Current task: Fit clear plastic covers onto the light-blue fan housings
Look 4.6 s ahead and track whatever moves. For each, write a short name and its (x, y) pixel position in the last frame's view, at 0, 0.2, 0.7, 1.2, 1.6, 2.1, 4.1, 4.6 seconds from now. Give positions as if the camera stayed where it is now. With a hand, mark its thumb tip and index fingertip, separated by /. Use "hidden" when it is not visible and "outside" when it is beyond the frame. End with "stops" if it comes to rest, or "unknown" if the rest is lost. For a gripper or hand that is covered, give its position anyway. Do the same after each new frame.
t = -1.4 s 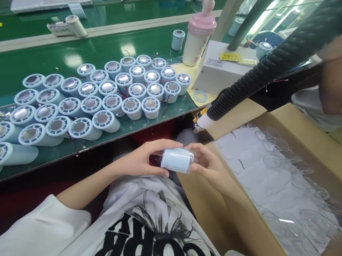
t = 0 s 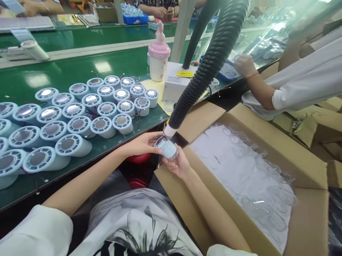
light-blue fan housing: (167, 148) (164, 147) (164, 147) (166, 145) (164, 145) (159, 161) (86, 61) (98, 66)
clear plastic cover: (168, 149) (166, 149) (166, 148) (167, 146) (166, 146) (163, 163) (88, 63) (99, 68)
left hand: (163, 154)/(170, 135) (160, 155)/(168, 134) (160, 153)/(166, 136) (165, 147)/(167, 136) (163, 150)/(166, 136) (150, 179)/(159, 149) (96, 61)/(91, 56) (138, 133)/(119, 128)
right hand: (172, 142)/(161, 151) (171, 140)/(159, 150) (169, 142)/(159, 151) (165, 144)/(164, 151) (165, 145)/(161, 152) (170, 149)/(159, 168) unknown

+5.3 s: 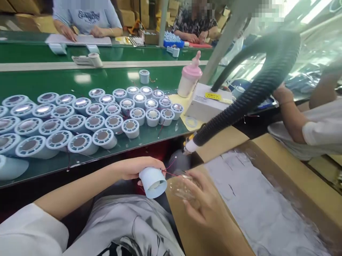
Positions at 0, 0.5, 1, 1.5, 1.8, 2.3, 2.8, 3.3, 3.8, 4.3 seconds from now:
light-blue fan housing: (153, 182) (160, 174) (164, 176) (164, 182) (165, 183) (165, 184) (164, 185) (163, 180) (162, 187) (161, 190)
clear plastic cover: (182, 188) (167, 175) (166, 178) (165, 181) (165, 182) (166, 183) (166, 185) (165, 181) (164, 187) (163, 190)
left hand: (165, 166)/(163, 176) (165, 192)/(169, 165) (164, 187)/(171, 163) (158, 203)/(174, 167) (156, 204)/(174, 168) (156, 203)/(174, 169) (155, 203)/(173, 173) (161, 196)/(170, 165) (152, 212)/(171, 162) (150, 214)/(171, 173)
right hand: (189, 195)/(181, 177) (173, 178)/(174, 186) (173, 191)/(170, 175) (173, 197)/(175, 174) (175, 191)/(176, 173) (179, 175)/(175, 179) (176, 166)/(167, 193) (176, 191)/(175, 177) (177, 201)/(171, 199) (174, 202)/(174, 183)

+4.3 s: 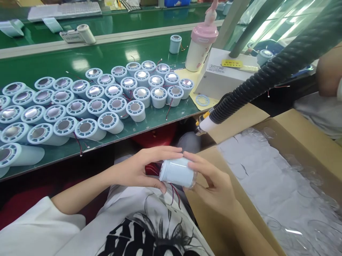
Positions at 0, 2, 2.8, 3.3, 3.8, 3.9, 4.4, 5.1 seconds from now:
light-blue fan housing: (177, 172) (172, 44) stops
clear plastic cover: (181, 174) (171, 46) stops
light-blue fan housing: (136, 110) (141, 141) (165, 156) (166, 158) (168, 162) (168, 163) stops
clear plastic cover: hidden (186, 164) (174, 157) (173, 160) (175, 163) (175, 163) stops
left hand: (163, 193)/(183, 154) (149, 134)/(150, 133) (168, 174)/(174, 146) (167, 174)/(174, 144) (164, 181)/(176, 147) (163, 182)/(176, 147) (163, 181)/(176, 149) (163, 181)/(176, 151)
right hand: (187, 182)/(187, 164) (186, 172)/(178, 155) (184, 151)/(185, 164) (176, 172)/(176, 154) (181, 169)/(179, 153) (181, 167)/(179, 153) (184, 152)/(180, 158) (181, 146)/(168, 172)

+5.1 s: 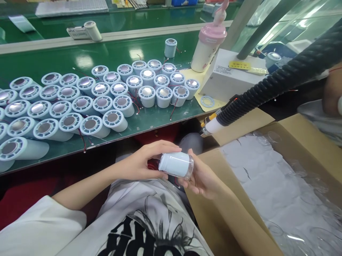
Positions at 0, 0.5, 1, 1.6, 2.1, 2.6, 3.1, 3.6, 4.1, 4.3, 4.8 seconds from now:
light-blue fan housing: (174, 165) (179, 148) (193, 136) (183, 149) (178, 151) (180, 157) (181, 161) (175, 161) (163, 168) (159, 171) (159, 165)
clear plastic cover: (179, 166) (184, 152) (198, 139) (194, 155) (201, 161) (194, 161) (185, 163) (179, 162) (166, 170) (162, 173) (161, 167)
left hand: (167, 180)/(182, 151) (178, 159)/(183, 133) (193, 141)/(195, 126) (183, 151)/(178, 140) (176, 159)/(192, 151) (176, 165)/(190, 152) (173, 170)/(185, 146) (174, 175)/(180, 150) (161, 182)/(169, 157) (159, 188)/(166, 159) (159, 179)/(163, 154)
right hand: (185, 146)/(172, 171) (183, 165)/(191, 146) (193, 150)/(202, 137) (193, 163)/(198, 144) (201, 170)/(204, 149) (197, 170)/(195, 151) (194, 159)/(186, 151) (187, 167)/(187, 155) (174, 172)/(173, 178) (173, 168)/(171, 173) (169, 163)/(162, 163)

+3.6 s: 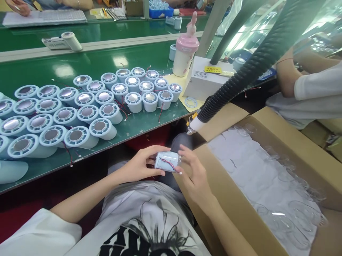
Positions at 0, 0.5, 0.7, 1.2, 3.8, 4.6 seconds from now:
light-blue fan housing: (167, 161) (158, 168) (156, 171) (155, 167) (153, 56) (153, 56)
clear plastic cover: (170, 162) (161, 169) (159, 172) (158, 168) (152, 58) (152, 58)
light-blue fan housing: (103, 129) (103, 129) (103, 129) (103, 129) (122, 145) (153, 160)
clear plastic cover: hidden hidden hidden hidden (181, 162) (159, 160)
left hand: (167, 175)/(171, 151) (156, 185)/(161, 159) (155, 191)/(158, 162) (154, 182)/(156, 157) (120, 159)/(113, 134) (157, 178)/(158, 149)
right hand: (179, 166)/(177, 154) (167, 172)/(166, 179) (166, 170)/(164, 175) (162, 165)/(156, 166) (186, 165)/(177, 154) (163, 158)/(165, 168)

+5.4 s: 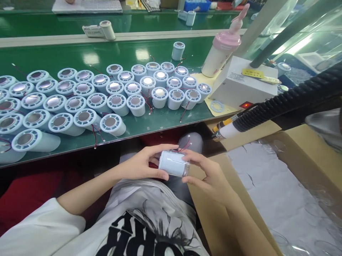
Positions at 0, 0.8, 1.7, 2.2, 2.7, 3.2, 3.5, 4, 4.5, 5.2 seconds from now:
light-blue fan housing: hidden hidden hidden (1, 96) outside stops
light-blue fan housing: (113, 124) (113, 124) (113, 124) (113, 124) (113, 124) (142, 159) (151, 165) (159, 164) (160, 165) (161, 167)
clear plastic cover: hidden hidden hidden (215, 166) (197, 164) (168, 157) (168, 160) (164, 165) stops
left hand: (170, 180)/(178, 147) (166, 184)/(180, 151) (166, 181)/(179, 148) (34, 104)/(21, 96) (82, 113)/(61, 112) (141, 143)/(148, 149) (159, 163)/(160, 159) (159, 181)/(167, 151) (157, 181)/(166, 149) (155, 184)/(167, 151)
right hand: (182, 177)/(182, 159) (186, 163)/(183, 157) (183, 148)/(174, 168) (224, 163)/(212, 165) (207, 162)/(196, 168) (166, 165)/(159, 149) (167, 166)/(164, 163) (173, 153)/(175, 165) (168, 178)/(168, 160) (171, 168)/(171, 157)

